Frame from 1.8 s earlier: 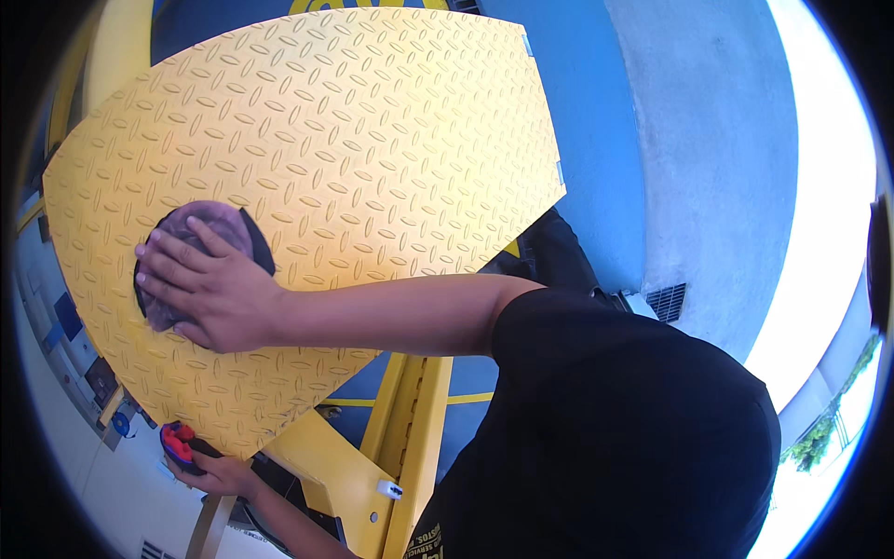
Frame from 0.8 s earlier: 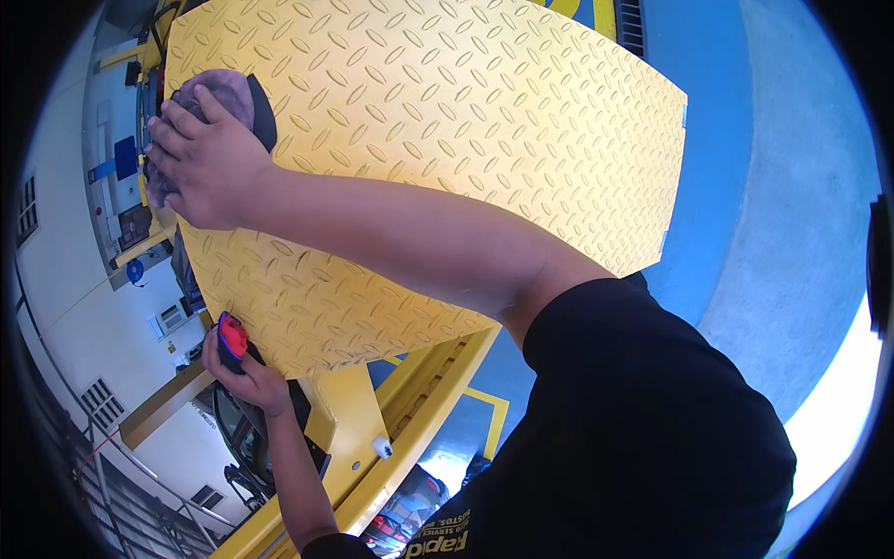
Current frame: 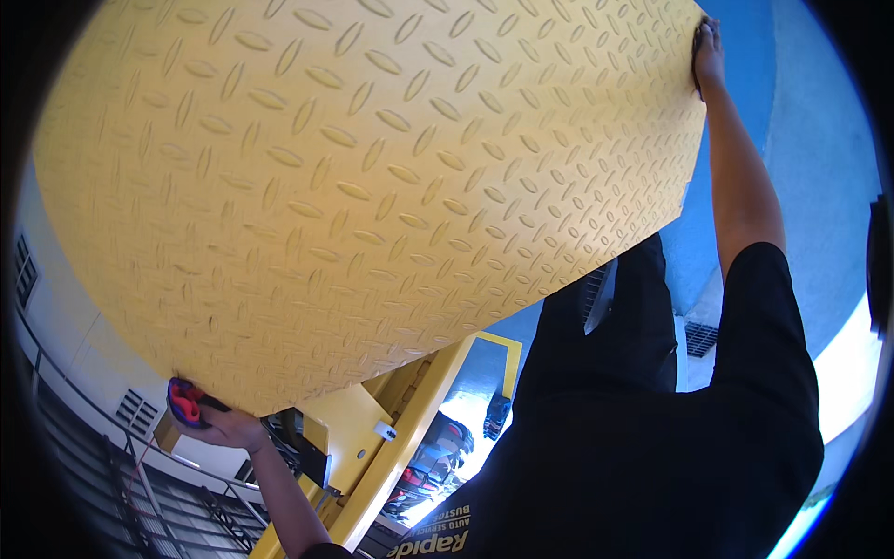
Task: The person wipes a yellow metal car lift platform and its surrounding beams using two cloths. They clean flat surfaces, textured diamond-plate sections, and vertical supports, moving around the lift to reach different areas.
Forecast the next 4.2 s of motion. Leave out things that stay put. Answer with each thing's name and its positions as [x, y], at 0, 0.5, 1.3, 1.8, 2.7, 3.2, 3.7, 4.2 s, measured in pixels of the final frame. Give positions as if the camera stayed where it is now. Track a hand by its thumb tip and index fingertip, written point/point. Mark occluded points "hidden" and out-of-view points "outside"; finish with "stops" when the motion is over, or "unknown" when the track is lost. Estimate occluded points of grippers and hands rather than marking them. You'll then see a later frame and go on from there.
round gray-purple cloth: [700, 56] [666, 183] [712, 238] [702, 258] [692, 273] [659, 329] [629, 361] [660, 406]
red and black cloth: [189, 404] [191, 355] [115, 154] [356, 296] [452, 232] [523, 217] [605, 189] [651, 156]
left hand: [189, 402]/[170, 393] [205, 367]/[179, 361] [140, 139]/[107, 95] [395, 307]/[397, 263] [473, 265]/[507, 218] [521, 249]/[561, 213] [602, 217]/[631, 187] [645, 187]/[670, 163]
right hand: [702, 34]/[710, 28] [682, 157]/[683, 159] [735, 226]/[719, 215] [731, 243]/[712, 236] [720, 273]/[705, 252] [682, 329]/[674, 311] [654, 363]/[646, 350] [683, 401]/[673, 389]

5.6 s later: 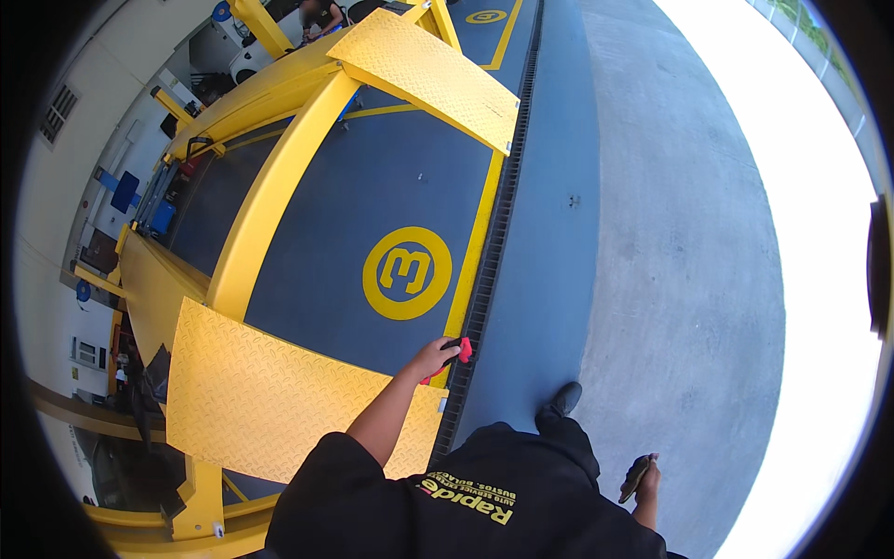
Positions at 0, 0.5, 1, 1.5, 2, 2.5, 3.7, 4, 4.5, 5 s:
round gray-purple cloth: [636, 477] [669, 361] [675, 258] [654, 121] [517, 44] [441, 22] [373, 25] [390, 38] [382, 30] [386, 28]
red and black cloth: [450, 356] [439, 418] [473, 210] [506, 203] [442, 101] [338, 59] [338, 74] stops
left hand: [459, 351]/[460, 348] [445, 389]/[443, 397] [474, 205]/[473, 211] [496, 189]/[497, 198] [430, 94]/[432, 102] [341, 54]/[327, 62] [345, 75]/[328, 75] stops
right hand: [656, 455]/[641, 462] [678, 330]/[668, 345] [679, 232]/[671, 245] [657, 104]/[649, 111] [519, 30]/[506, 36] [436, 11]/[424, 16] [368, 29]/[359, 23] [383, 44]/[374, 35] [374, 37]/[365, 28] [382, 35]/[374, 23]

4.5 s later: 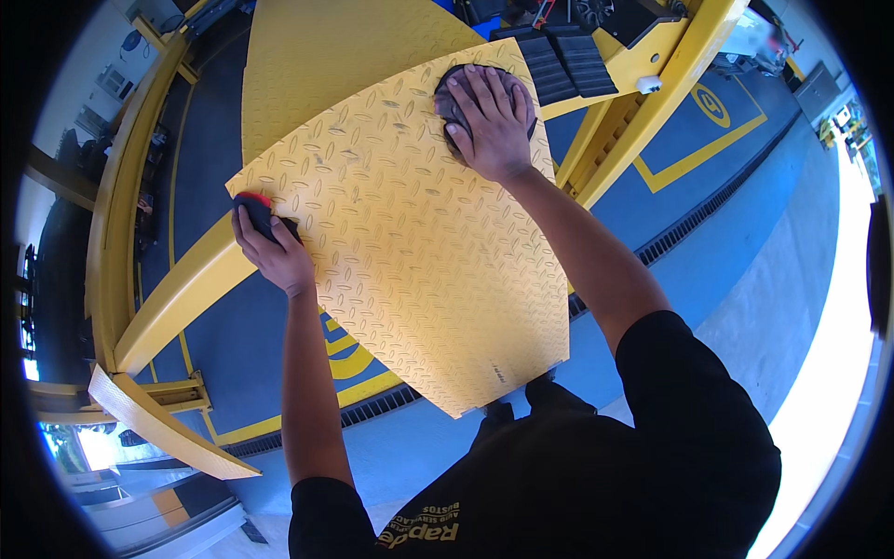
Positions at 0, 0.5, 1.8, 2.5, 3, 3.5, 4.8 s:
round gray-purple cloth: [483, 112] [499, 109] [337, 178] [284, 159] [293, 145] [336, 249] [334, 192]
red and black cloth: [263, 222] [268, 215] [225, 327] [197, 209] [197, 198] [255, 163] hidden
left hand: [273, 216]/[242, 203] [274, 217]/[247, 201] [214, 328]/[196, 301] [178, 201]/[177, 183] [186, 193]/[183, 171] [238, 156]/[240, 130] [245, 108]/[264, 99]
right hand: [449, 117]/[452, 73] [476, 120]/[489, 71] [311, 190]/[316, 140] [246, 184]/[238, 144] [253, 139]/[268, 101] [314, 262]/[308, 227] [295, 191]/[307, 141]

